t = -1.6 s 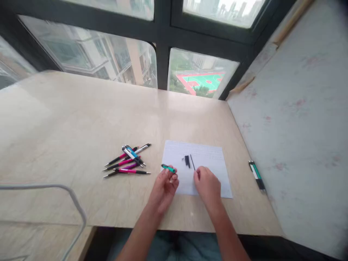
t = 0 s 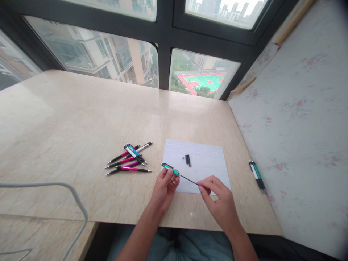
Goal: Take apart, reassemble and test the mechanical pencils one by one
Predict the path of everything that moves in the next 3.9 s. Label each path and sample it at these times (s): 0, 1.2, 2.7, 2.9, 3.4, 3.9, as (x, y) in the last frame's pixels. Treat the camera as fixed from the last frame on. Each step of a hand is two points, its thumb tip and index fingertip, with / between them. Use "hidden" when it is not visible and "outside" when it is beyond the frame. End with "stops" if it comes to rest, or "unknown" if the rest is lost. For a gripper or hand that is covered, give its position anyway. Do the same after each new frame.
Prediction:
thin black refill: (189, 180) (191, 181) (187, 172) (188, 173) (189, 173) (191, 175)
left hand: (173, 170)/(173, 172) (179, 175)/(179, 171) (175, 171)/(173, 167) (175, 171)/(175, 168) (176, 171)/(175, 167) (180, 173)/(180, 170)
right hand: (202, 187)/(197, 187) (202, 181)/(193, 176) (204, 177)/(201, 178) (202, 177)/(198, 177) (203, 179)/(200, 179) (198, 178)/(194, 178)

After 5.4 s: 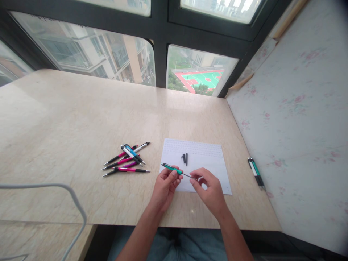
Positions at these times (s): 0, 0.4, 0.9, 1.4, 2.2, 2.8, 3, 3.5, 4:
slim black inner tube: (187, 159) (187, 159) (194, 161) (198, 160) (195, 176) (194, 178) stops
left hand: (177, 171)/(177, 169) (175, 171)/(175, 168) (176, 171)/(175, 168) (174, 170)/(174, 167) (177, 172)/(177, 169) (181, 176)/(181, 172) (180, 174)/(179, 171) (182, 175)/(180, 172) (183, 175)/(181, 172)
right hand: (194, 180)/(191, 177) (187, 167)/(187, 152) (194, 162)/(191, 161) (200, 163)/(198, 155) (201, 180)/(195, 178) (199, 175)/(193, 172) (194, 180)/(193, 176) (195, 178)/(194, 184) (197, 177)/(194, 185)

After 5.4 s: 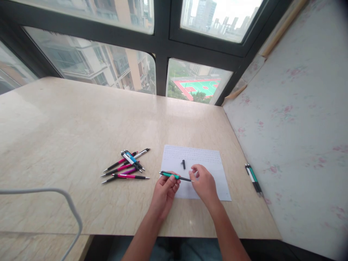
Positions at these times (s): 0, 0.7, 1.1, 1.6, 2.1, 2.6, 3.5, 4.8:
green mechanical pencil: (173, 175) (173, 175) (179, 179) (176, 177) (175, 176) (179, 178) (183, 182) (183, 182)
black grip sleeve: (184, 165) (200, 182) (193, 184) (188, 180) (188, 179) (191, 180) (196, 185) (196, 187)
small silver cone tip: (182, 163) (182, 163) (182, 163) (182, 163) (196, 179) (201, 184) (202, 187) (202, 190)
left hand: (174, 177)/(174, 175) (175, 177)/(175, 175) (182, 181)/(181, 178) (177, 178)/(176, 175) (176, 178)/(176, 175) (181, 181)/(179, 178) (186, 183)/(186, 182) (186, 184)/(185, 182)
right hand: (192, 172)/(192, 172) (206, 185)/(205, 183) (197, 188)/(196, 186) (189, 172)/(186, 165) (197, 179)/(196, 178) (202, 186)/(200, 185) (204, 184)/(201, 192) (204, 186)/(203, 200)

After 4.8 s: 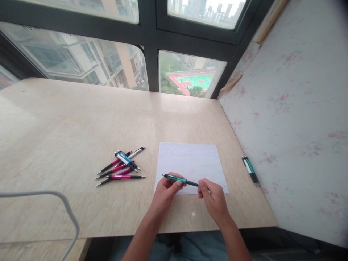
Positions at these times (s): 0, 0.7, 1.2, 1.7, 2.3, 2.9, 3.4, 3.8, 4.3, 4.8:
green mechanical pencil: (179, 180) (178, 179) (178, 181) (182, 183) (207, 173) (211, 170) (209, 171) (207, 172) (206, 171) (211, 171)
left hand: (182, 181)/(181, 179) (181, 180)/(181, 179) (180, 180)/(180, 183) (187, 186)/(181, 188) (179, 185)/(181, 180) (173, 189)/(177, 182) (173, 190)/(177, 183) stops
right hand: (201, 182)/(200, 196) (199, 183)/(198, 193) (189, 192)/(187, 200) (185, 195)/(190, 166) (204, 178)/(208, 165) (212, 173)/(222, 160) (210, 173)/(220, 160) (208, 175)/(218, 161) (206, 174)/(216, 161) (205, 171)/(207, 169)

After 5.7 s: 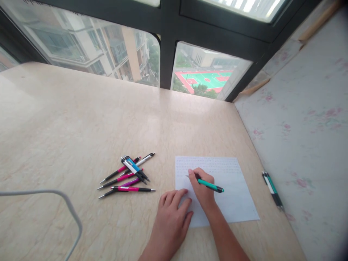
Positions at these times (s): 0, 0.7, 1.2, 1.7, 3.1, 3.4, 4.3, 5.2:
green mechanical pencil: (208, 185) (204, 183) (203, 182) (203, 182) (224, 186) (240, 208) (245, 238) (237, 214)
right hand: (191, 171)/(193, 182) (190, 171)/(193, 183) (191, 171)/(195, 184) (192, 170)/(197, 183) (205, 170)/(203, 173) (226, 193)/(214, 199) (230, 218)/(222, 199) (233, 204)/(239, 185)

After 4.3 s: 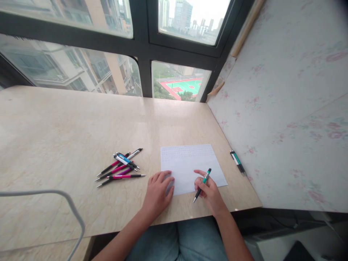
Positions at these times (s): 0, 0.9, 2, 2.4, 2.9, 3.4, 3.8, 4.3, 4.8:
green mechanical pencil: (203, 183) (201, 174) (230, 164) (228, 164) (235, 160) (235, 160) (233, 159) (235, 164) (235, 164)
left hand: (171, 186)/(175, 182) (171, 187)/(176, 181) (171, 186)/(175, 180) (171, 186)/(175, 180) (171, 186)/(176, 180) (171, 185)/(176, 179) (171, 186)/(176, 180) (159, 185)/(164, 177) (129, 181)/(134, 175)
right hand: (198, 179)/(196, 171) (200, 171)/(208, 161) (230, 165)/(228, 162) (232, 170)/(231, 168) (237, 165)/(237, 165) (237, 165)/(237, 165) (236, 165)/(235, 165) (198, 181)/(196, 182) (203, 180)/(201, 181)

